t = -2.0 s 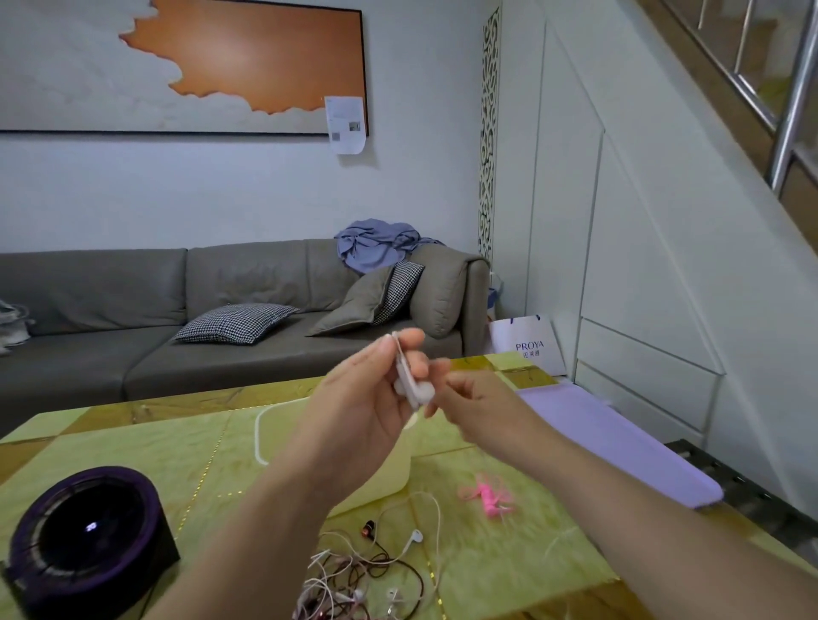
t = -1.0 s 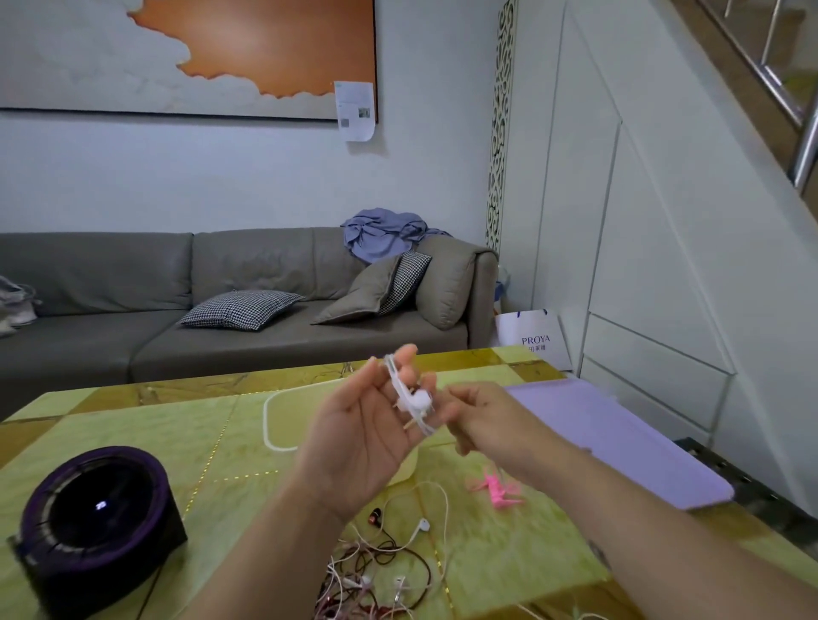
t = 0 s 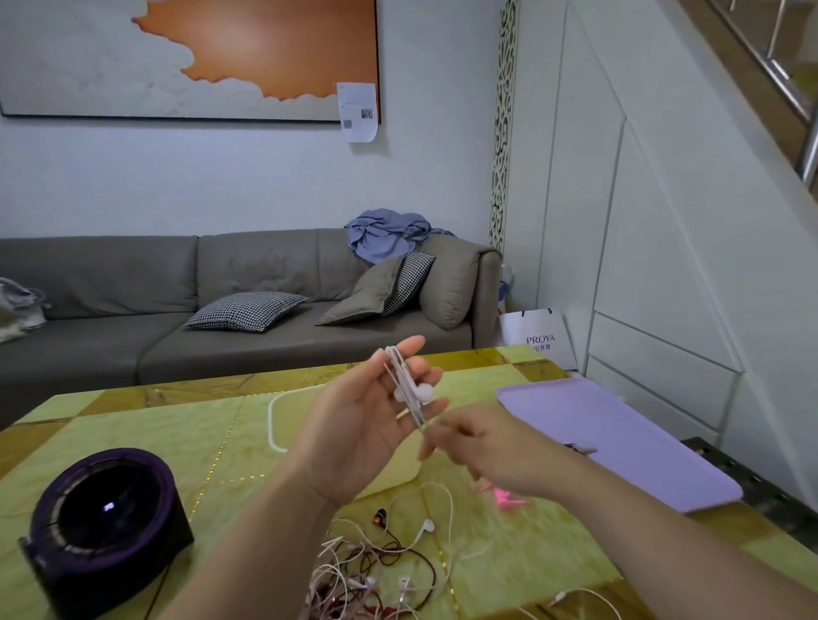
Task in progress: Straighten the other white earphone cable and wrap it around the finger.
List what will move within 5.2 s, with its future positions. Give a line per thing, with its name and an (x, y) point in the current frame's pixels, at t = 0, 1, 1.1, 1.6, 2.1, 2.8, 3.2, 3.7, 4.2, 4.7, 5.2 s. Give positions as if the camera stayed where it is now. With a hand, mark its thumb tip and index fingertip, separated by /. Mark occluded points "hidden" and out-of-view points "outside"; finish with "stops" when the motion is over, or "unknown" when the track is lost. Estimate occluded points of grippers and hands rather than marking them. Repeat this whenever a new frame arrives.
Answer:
white earphones: (408, 387) (390, 372) (391, 387) (429, 405) (404, 399) (385, 380) (400, 388) (392, 383) (414, 494) (419, 451) (426, 434)
left hand: (392, 350)/(432, 342) (373, 340)/(416, 327) (375, 351)/(415, 346) (422, 359)/(453, 373) (388, 368)/(430, 390) (359, 343)/(395, 332) (386, 358)/(413, 343) (414, 377)/(420, 348) (439, 468)/(463, 466) (433, 437)/(447, 440) (420, 403)/(435, 432)
right hand: (421, 425)/(418, 459) (419, 431)/(414, 463) (416, 445)/(412, 469) (424, 366)/(437, 403) (413, 399)/(424, 428) (414, 406)/(436, 432) (406, 405)/(427, 416) (404, 406)/(415, 410) (443, 473)/(411, 449) (437, 440)/(425, 426) (439, 429)/(437, 413)

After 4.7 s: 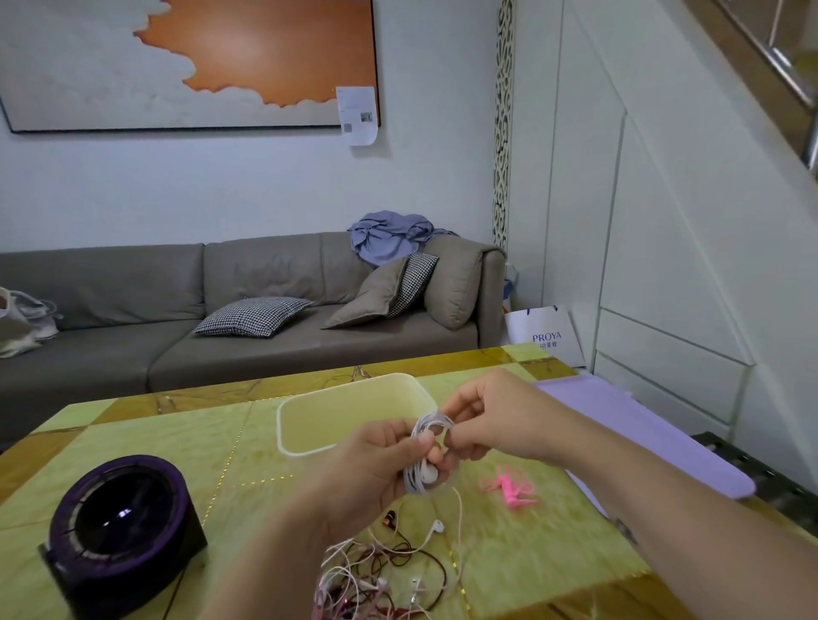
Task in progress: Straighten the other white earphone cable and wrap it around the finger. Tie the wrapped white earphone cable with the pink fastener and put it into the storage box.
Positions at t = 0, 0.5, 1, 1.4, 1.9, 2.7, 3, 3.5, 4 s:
white earphones: (426, 453) (432, 435) (453, 443) (450, 440) (448, 453) (450, 452) (441, 443) (450, 450) (401, 485)
left hand: (439, 438)/(453, 440) (425, 404)/(441, 433) (461, 424)/(459, 451) (471, 461)/(469, 452) (461, 470)/(449, 483) (464, 468)/(457, 457) (436, 485)/(433, 454) (444, 461)/(440, 467) (402, 490)/(410, 517)
right hand: (444, 441)/(431, 428) (445, 430)/(443, 414) (453, 439)/(440, 421) (443, 435)/(443, 429) (443, 453)/(437, 440) (440, 452)/(440, 448) (438, 441)/(439, 437) (481, 448)/(479, 444) (503, 493)/(511, 498)

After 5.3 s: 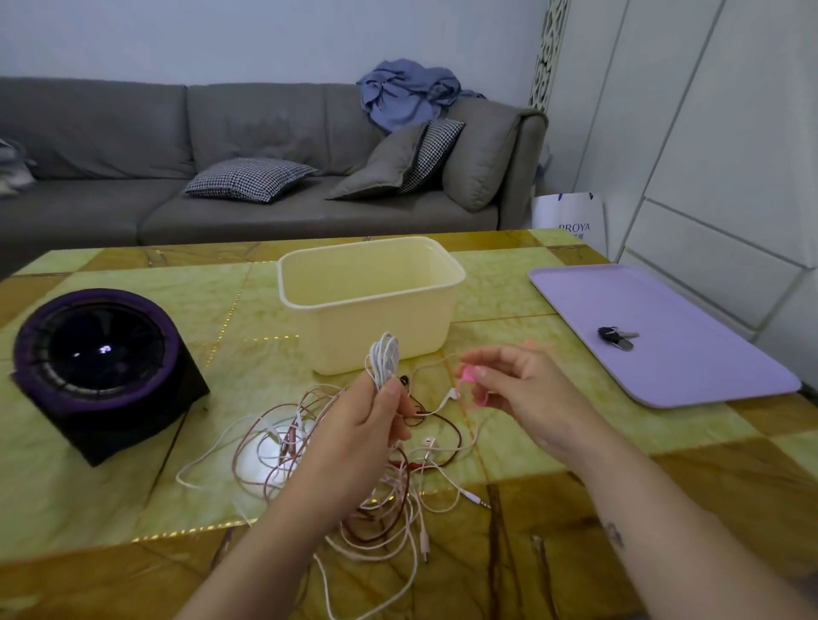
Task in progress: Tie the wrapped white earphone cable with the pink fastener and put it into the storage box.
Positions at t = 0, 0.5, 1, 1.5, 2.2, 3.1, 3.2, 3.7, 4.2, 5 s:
white earphones: (382, 363) (377, 387) (336, 382) (353, 396) (395, 479) (387, 403) (390, 401) (401, 402) (391, 403) (443, 471)
pink fastener: (470, 376) (399, 404) (383, 407) (396, 401) (376, 435) (383, 403) (384, 403) (395, 405) (389, 408) (428, 450)
left hand: (392, 371)/(412, 405) (387, 389)/(411, 411) (347, 374)/(386, 383) (363, 390)/(399, 402) (414, 441)/(422, 463) (384, 389)/(400, 403) (385, 389)/(402, 405) (396, 395)/(426, 403) (387, 394)/(403, 399) (446, 442)/(452, 462)
right hand: (467, 375)/(457, 361) (393, 404)/(390, 395) (421, 394)/(397, 392) (423, 411)/(409, 417) (389, 426)/(373, 431) (396, 413)/(394, 410) (397, 419)/(399, 417) (420, 437)/(405, 416) (432, 437)/(396, 420) (434, 438)/(432, 435)

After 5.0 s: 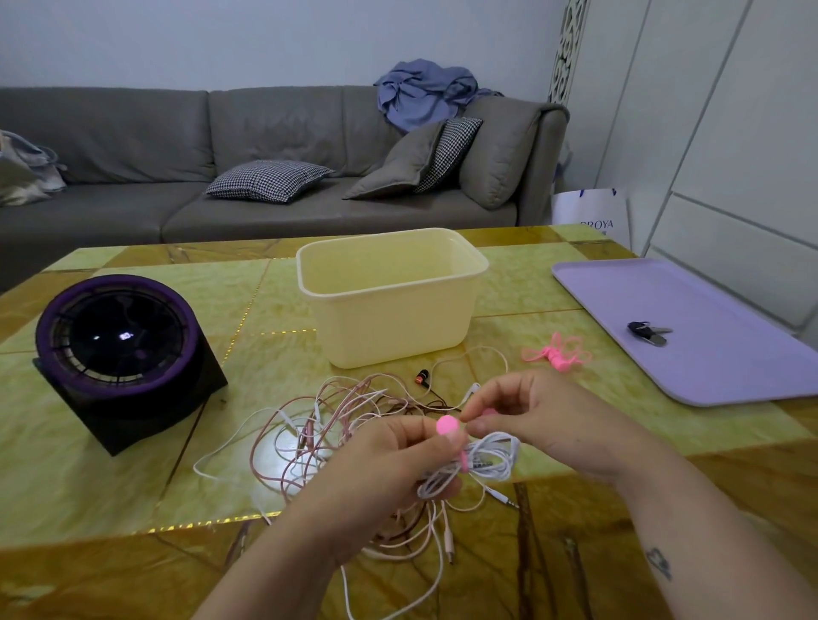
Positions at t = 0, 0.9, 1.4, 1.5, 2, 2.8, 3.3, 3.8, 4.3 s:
white earphones: (473, 463) (428, 443) (400, 384) (392, 373) (430, 392) (436, 386) (420, 399) (416, 403) (388, 395)
pink fastener: (455, 441) (436, 397) (399, 384) (393, 373) (430, 397) (437, 389) (425, 407) (417, 409) (422, 394)
left hand: (476, 430)/(482, 454) (439, 403)/(443, 418) (399, 370)/(414, 372) (386, 359)/(398, 362) (427, 366)/(450, 376) (444, 407)/(453, 378) (459, 416)/(452, 390) (431, 412)/(441, 398) (417, 377)/(400, 401)
right hand: (461, 430)/(458, 426) (434, 399)/(433, 400) (419, 408)/(415, 410) (416, 397)/(421, 396) (452, 408)/(438, 388) (437, 391)/(436, 379) (430, 406)/(430, 397) (422, 413)/(425, 407) (421, 398)/(424, 395)

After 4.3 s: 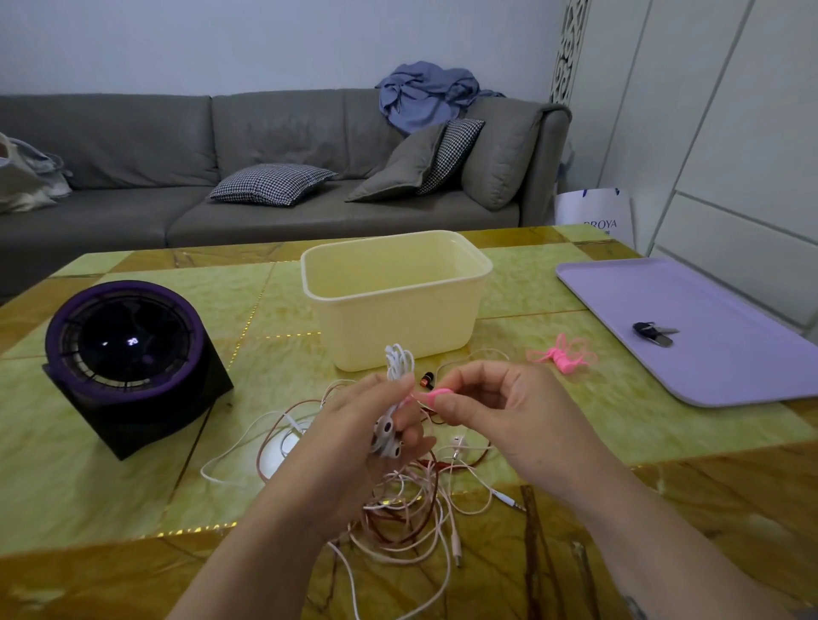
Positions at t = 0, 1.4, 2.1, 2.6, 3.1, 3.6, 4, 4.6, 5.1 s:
white earphones: (394, 399) (420, 397) (425, 416) (433, 402) (413, 392) (422, 378) (432, 368) (388, 267) (382, 285)
pink fastener: (428, 398) (442, 386) (442, 401) (450, 392) (428, 391) (417, 379) (432, 366) (399, 265) hidden
tangle of pink and white earphones: (383, 492) (383, 492) (383, 492) (383, 492) (383, 492) (383, 492) (383, 492) (334, 474) (343, 475)
left hand: (423, 381)/(407, 405) (431, 385)/(443, 381) (435, 394)/(460, 397) (469, 401)/(458, 389) (429, 394)/(439, 382) (430, 392)/(445, 371) (389, 398)/(396, 372) (353, 439)/(364, 407) (341, 467)/(356, 432)
right hand: (427, 402)/(430, 398) (432, 397)/(427, 380) (441, 401)/(428, 394) (444, 404)/(435, 383) (433, 397)/(435, 395) (428, 400)/(431, 381) (440, 372)/(443, 364) (409, 260)/(391, 259) (418, 297)/(390, 284)

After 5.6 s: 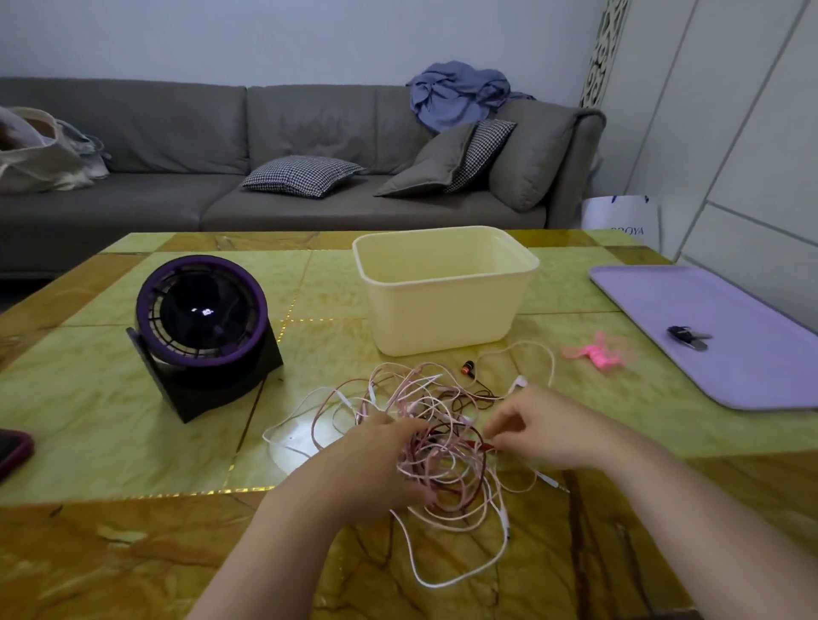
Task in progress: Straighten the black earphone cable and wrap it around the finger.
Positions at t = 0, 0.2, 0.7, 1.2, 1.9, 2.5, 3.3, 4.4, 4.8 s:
black earphones with dark red cable: (460, 437) (457, 435) (468, 405) (465, 416) (465, 416) (463, 402) (527, 217) (376, 158) (385, 200)
tangle of pink and white earphones: (423, 441) (420, 437) (375, 381) (386, 407) (382, 409) (389, 414) (368, 376) stops
left hand: (437, 490)/(437, 411) (431, 482)/(433, 420) (335, 364)/(345, 357) (345, 385)/(359, 348) (364, 374)/(351, 324) (376, 384)/(383, 365) (506, 176)/(498, 192) (289, 46)/(297, 65) (268, 149)/(320, 186)
right hand: (489, 443)/(479, 446) (477, 450)/(483, 452) (558, 342)/(538, 360) (498, 339)/(471, 330) (504, 441)/(488, 430) (480, 381)/(468, 339) (496, 85)/(504, 113) (570, 189)/(575, 213) (623, 157)/(569, 165)

